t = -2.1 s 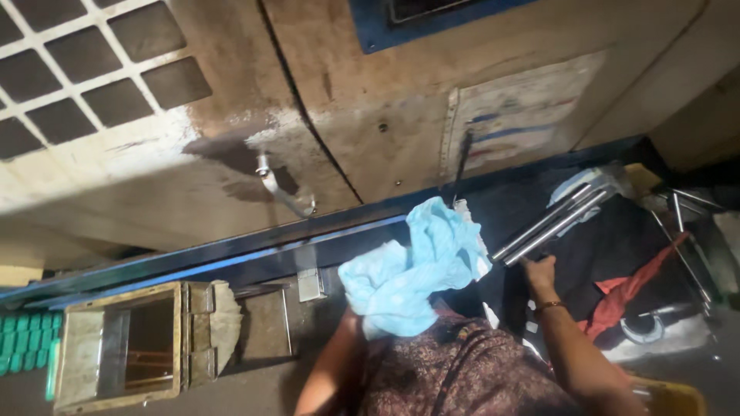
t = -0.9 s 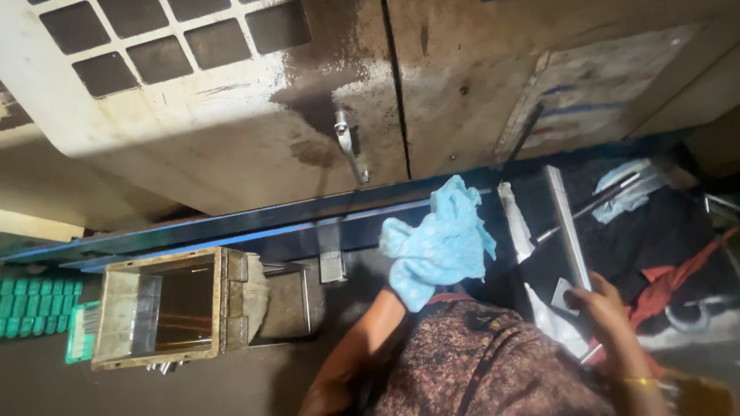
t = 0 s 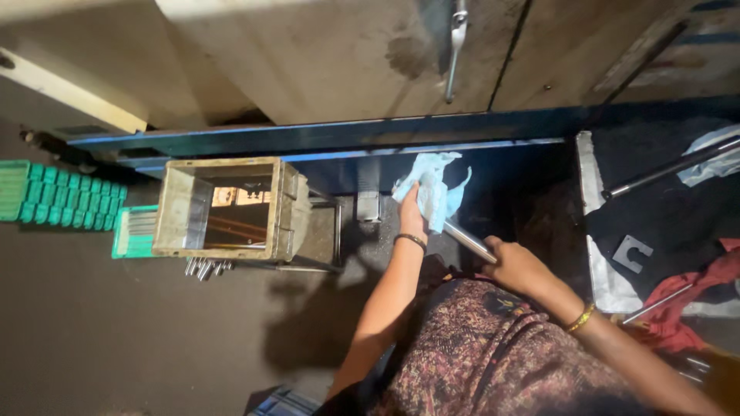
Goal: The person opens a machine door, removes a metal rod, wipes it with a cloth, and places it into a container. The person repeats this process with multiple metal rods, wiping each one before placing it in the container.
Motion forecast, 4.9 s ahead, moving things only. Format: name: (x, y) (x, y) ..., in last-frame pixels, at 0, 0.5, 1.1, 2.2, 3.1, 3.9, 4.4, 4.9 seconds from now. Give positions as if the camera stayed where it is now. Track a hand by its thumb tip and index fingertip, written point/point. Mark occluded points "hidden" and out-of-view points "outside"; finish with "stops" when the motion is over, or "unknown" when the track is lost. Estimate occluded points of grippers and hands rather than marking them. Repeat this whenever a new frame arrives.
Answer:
shiny steel tube: (452, 231) (444, 224) (478, 210) (475, 210) (456, 215) (457, 212) (448, 203) (445, 209)
light blue cloth: (431, 186) (404, 163) (421, 185) (525, 246) (478, 244) (461, 245) (483, 230) (519, 262)
left hand: (416, 182)/(422, 179) (385, 158)/(396, 150) (413, 178)/(428, 167) (507, 238)/(517, 211) (405, 139)/(416, 149) (485, 197)/(466, 194) (383, 138)/(394, 157) (331, 137)/(359, 149)
right hand: (485, 270)/(484, 248) (494, 283)/(484, 268) (516, 291)/(516, 261) (603, 224)/(549, 188) (508, 284)/(499, 243) (467, 253)/(465, 226) (495, 258)/(501, 226) (531, 243)/(522, 238)

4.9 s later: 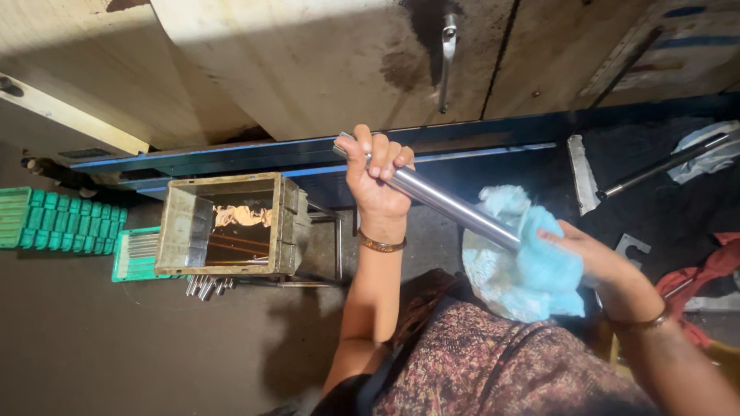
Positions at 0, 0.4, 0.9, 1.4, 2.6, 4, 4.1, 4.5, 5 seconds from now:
shiny steel tube: (451, 208) (464, 218) (512, 223) (534, 161) (591, 114) (596, 132) (592, 133) (584, 146) (619, 170)
light blue cloth: (526, 259) (504, 241) (506, 247) (581, 232) (714, 197) stops
left hand: (338, 140)/(365, 152) (392, 144)/(412, 164) (458, 143)/(470, 162) (457, 67)/(478, 88) (643, 100)/(619, 71) (661, 154)/(650, 130) (666, 167)/(655, 141) (632, 162)/(623, 135) (575, 118)/(572, 113)
right hand: (537, 239)/(528, 235) (505, 244)/(499, 248) (512, 210)/(496, 214) (606, 224)/(593, 222) (629, 201)/(619, 185) (685, 202)/(651, 206) (681, 201)/(648, 207) (657, 218)/(629, 203) (670, 236)/(655, 212)

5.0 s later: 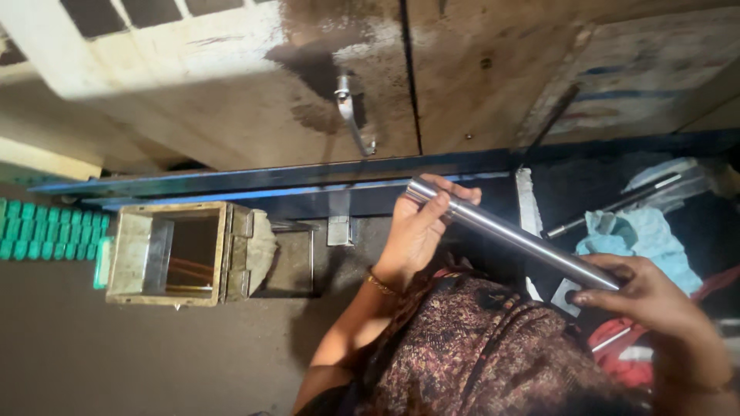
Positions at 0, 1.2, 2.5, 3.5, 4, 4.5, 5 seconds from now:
shiny steel tube: (512, 236) (611, 323) (635, 343) (593, 283) (585, 289) (592, 299) (613, 289)
U-shaped metal snap gauge: (567, 297) (567, 297) (551, 312) (556, 246) (557, 246) (562, 254) (545, 288)
left hand: (442, 195)/(443, 187) (588, 277)/(574, 271) (552, 316)/(561, 306) (580, 218)/(569, 244) (599, 229)/(591, 250) (580, 234)/(571, 257) (556, 275)/(543, 285)
right hand: (578, 298)/(571, 268) (603, 340)/(594, 334) (624, 353)/(614, 351) (580, 295)/(595, 292) (575, 305)/(574, 305) (576, 313)/(585, 310) (590, 301)/(604, 284)

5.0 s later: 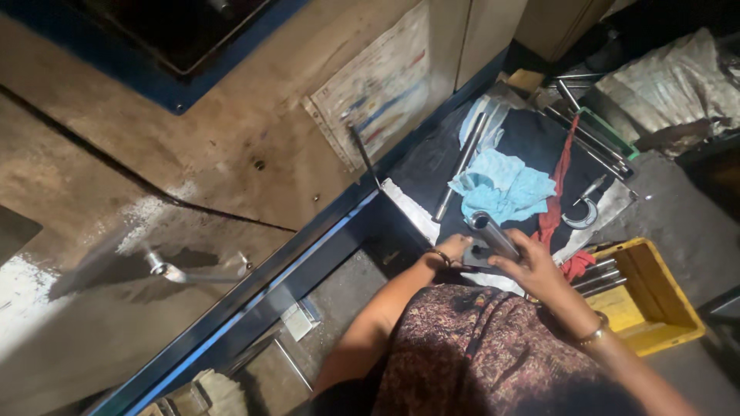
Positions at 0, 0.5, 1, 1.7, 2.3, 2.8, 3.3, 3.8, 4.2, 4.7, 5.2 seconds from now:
shiny steel tube: (499, 240) (446, 263) (387, 258) (344, 302) (310, 330) (307, 346) (325, 343) (355, 333) (340, 338) (346, 349) (284, 363)
U-shaped metal snap gauge: (476, 253) (485, 252) (495, 250) stops
cleaning rod wrapped in red rag: (560, 185) (560, 185) (560, 189) (565, 233) (470, 280) (451, 315) (431, 372) (389, 406) (388, 395) (368, 410) (250, 396)
left hand: (477, 238)/(475, 250) (453, 219)/(467, 228) (371, 225)/(376, 232) (318, 290)/(329, 295) (281, 329)/(292, 330) (280, 344)/(291, 347) (302, 333)/(312, 338) (327, 319)/(341, 324) (314, 325)/(326, 330) (323, 332)/(328, 333) (297, 353)/(282, 349)
right hand: (490, 261)/(492, 240) (448, 272)/(435, 252) (521, 247)/(549, 232) (539, 234)/(554, 232) (563, 330)/(556, 310) (557, 347)/(551, 320) outside/(517, 394) outside/(418, 386) outside/(460, 401) (399, 414)/(400, 382) (371, 369)/(368, 344)

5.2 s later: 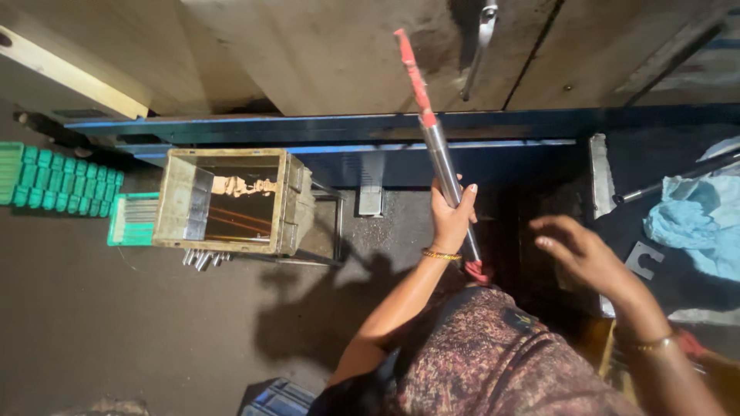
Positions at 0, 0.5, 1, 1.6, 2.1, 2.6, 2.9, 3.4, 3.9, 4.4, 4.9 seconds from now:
shiny steel tube: (451, 188) (480, 229) (470, 246) (468, 247) (481, 236) (494, 227) (507, 198) (570, 150) (577, 168) (569, 172) (528, 167)
cleaning rod wrapped in red rag: (449, 179) (466, 240) (458, 255) (494, 221) (518, 206) (689, 236) outside outside outside stops
left hand: (475, 187)/(458, 176) (459, 260)/(453, 245) (455, 278)/(444, 261) (452, 275)/(442, 259) (465, 269)/(453, 251) (479, 250)/(472, 233) (499, 226)/(487, 212) (561, 180)/(548, 164) (568, 182)/(560, 169) (566, 179)/(560, 169) (513, 167)/(526, 162)
right hand: (537, 241)/(534, 225) (519, 202)/(499, 196) (498, 210)/(489, 216) (538, 177)/(526, 184) (518, 192)/(501, 208) outside outside (717, 227)/outside (650, 179)/(655, 136) (584, 204)/(582, 174) (575, 200)/(575, 172)

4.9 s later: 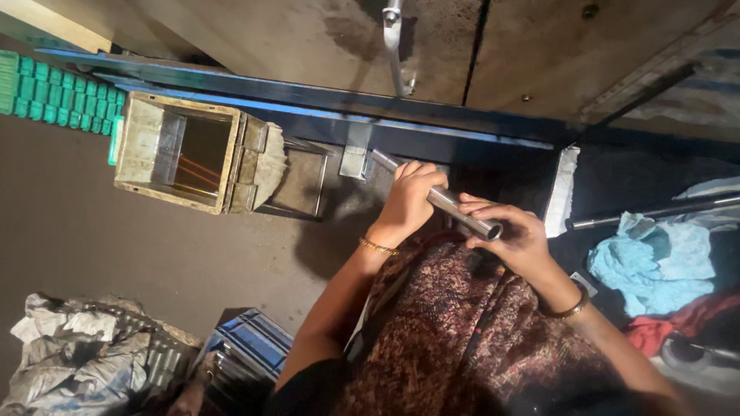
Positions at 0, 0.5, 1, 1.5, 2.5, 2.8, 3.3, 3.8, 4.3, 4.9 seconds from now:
shiny steel tube: (438, 196) (461, 228) (444, 233) (472, 192) (445, 240) (412, 238) (318, 196) (246, 164) (209, 146) (213, 157)
left hand: (431, 190)/(443, 188) (459, 229)/(459, 218) (471, 244)/(476, 211) (401, 182)/(411, 180) (462, 231)/(442, 236) (423, 232)/(408, 237) (274, 172)/(274, 187) (251, 192)/(251, 189) (272, 257)/(270, 261) (271, 264)/(271, 266)
right hand: (469, 244)/(473, 216) (446, 254)/(448, 214) (430, 256)/(428, 214) (537, 214)/(545, 188) (470, 231)/(466, 212) (441, 235)/(434, 207) (369, 219)/(371, 205) (279, 180)/(291, 173) (228, 155)/(238, 144) (232, 165)/(238, 153)

